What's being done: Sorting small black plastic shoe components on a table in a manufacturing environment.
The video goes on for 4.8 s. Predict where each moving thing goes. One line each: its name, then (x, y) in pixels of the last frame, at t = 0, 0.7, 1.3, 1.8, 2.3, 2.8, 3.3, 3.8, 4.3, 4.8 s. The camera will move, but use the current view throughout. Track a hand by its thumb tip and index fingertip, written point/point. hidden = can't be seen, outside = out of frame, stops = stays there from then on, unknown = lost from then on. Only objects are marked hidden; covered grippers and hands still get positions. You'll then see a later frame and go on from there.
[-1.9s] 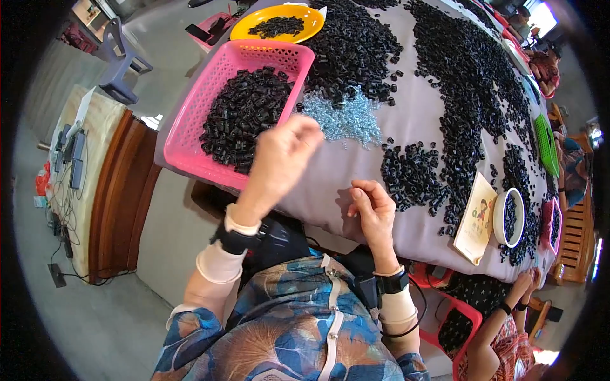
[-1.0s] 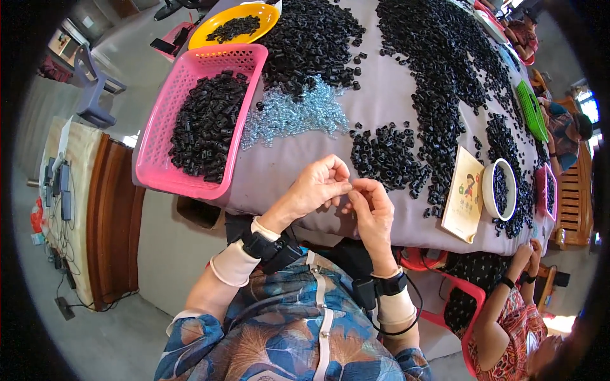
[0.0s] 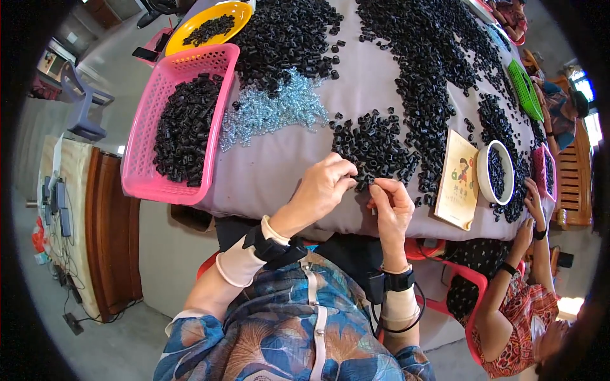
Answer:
small black plastic piece: (357, 179) (345, 178) (338, 174) (322, 164) (317, 159) (314, 157) (313, 159) (314, 158) (314, 163) (308, 166)
small black plastic piece: (338, 116) (338, 116) (338, 116) (338, 116) (331, 130) (324, 144) (317, 158) (317, 162) (315, 166) hidden
left hand: (351, 181)/(353, 174) (341, 179)/(346, 175) (333, 173)/(340, 171) (316, 162)/(322, 161) (311, 160)/(319, 157) (308, 156)/(315, 152) (307, 153)/(311, 152) (308, 156)/(315, 151) (308, 161)/(314, 155) (302, 164)/(303, 156)
right hand: (373, 188)/(375, 185) (355, 190)/(351, 176) (346, 178)/(347, 174) (329, 168)/(330, 165) (338, 125)/(339, 120) (329, 146)/(326, 139) (321, 162)/(321, 156) (318, 168)/(319, 163) (312, 173)/(317, 162) (301, 178)/(300, 161)

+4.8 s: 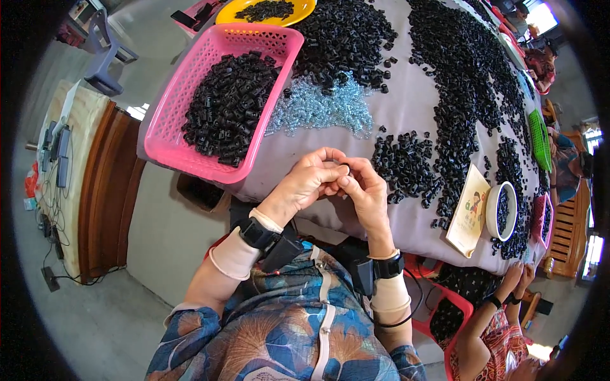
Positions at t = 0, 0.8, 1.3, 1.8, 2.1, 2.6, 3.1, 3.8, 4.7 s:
small black plastic piece: hidden hidden hidden hidden hidden (388, 200) (389, 194) hidden (360, 173)
left hand: (343, 167)/(343, 159) (345, 170)/(344, 159) (277, 106)/(264, 94) (337, 163)/(334, 160) (331, 173)/(330, 172) (373, 196)/(371, 192) (382, 196)/(382, 190) (370, 180)/(371, 177) (354, 169)/(356, 166)
right hand: (339, 179)/(340, 163) (343, 176)/(341, 169) (341, 174)/(341, 164) (361, 140)/(363, 138) (359, 146)/(363, 145) (420, 195)/(422, 193) (403, 201)/(404, 196) (378, 200)/(379, 196) (362, 180)/(365, 178)

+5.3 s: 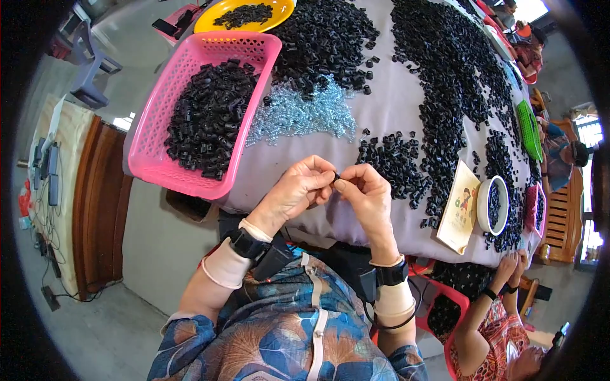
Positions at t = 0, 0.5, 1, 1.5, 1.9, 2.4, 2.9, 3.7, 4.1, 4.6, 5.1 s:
small black plastic piece: hidden hidden hidden hidden (359, 164) (351, 170) (341, 178) (346, 183) (343, 183) (341, 185) (336, 183)
right hand: (337, 183)/(341, 180) (338, 195)/(344, 188) (379, 197)/(383, 194) (370, 191)/(374, 187) (364, 170)/(365, 163) (378, 172)/(380, 166) (343, 183)/(344, 175) (346, 187)/(349, 182) (342, 191)/(347, 186) (341, 192)/(347, 187) (331, 192)/(337, 177)

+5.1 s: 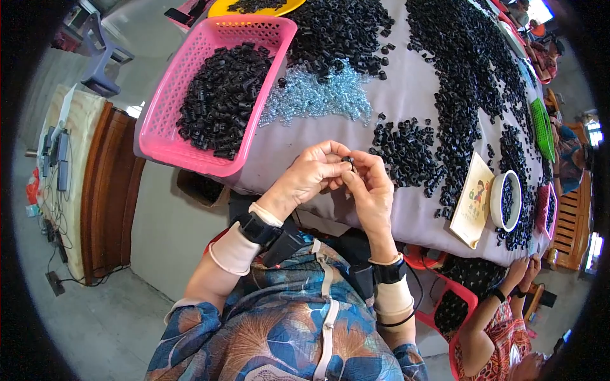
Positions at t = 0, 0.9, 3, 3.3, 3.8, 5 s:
left hand: (346, 162)/(346, 154) (344, 155)/(345, 152) (342, 156)/(340, 150) (341, 160)/(342, 155) (343, 164)/(339, 155) (237, 98)/(234, 87)
right hand: (346, 176)/(352, 161) (349, 170)/(355, 172) (344, 168)/(341, 152) (344, 172)/(341, 157) (346, 170)/(341, 164) (338, 176)/(336, 166)

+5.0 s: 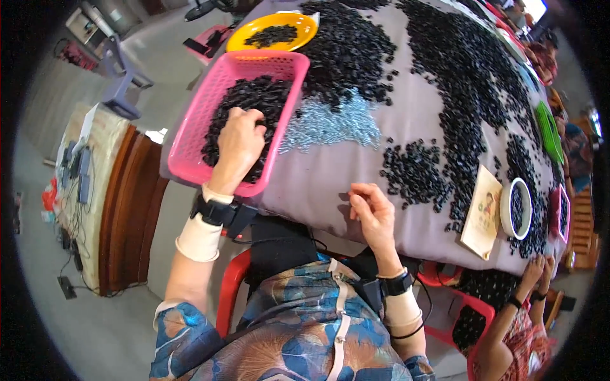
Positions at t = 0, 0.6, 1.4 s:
left hand: (261, 128)/(258, 118) (375, 152)/(374, 150) (378, 200)/(378, 200)
right hand: (354, 197)/(351, 189) (384, 208)/(382, 204) (384, 206)/(385, 198)

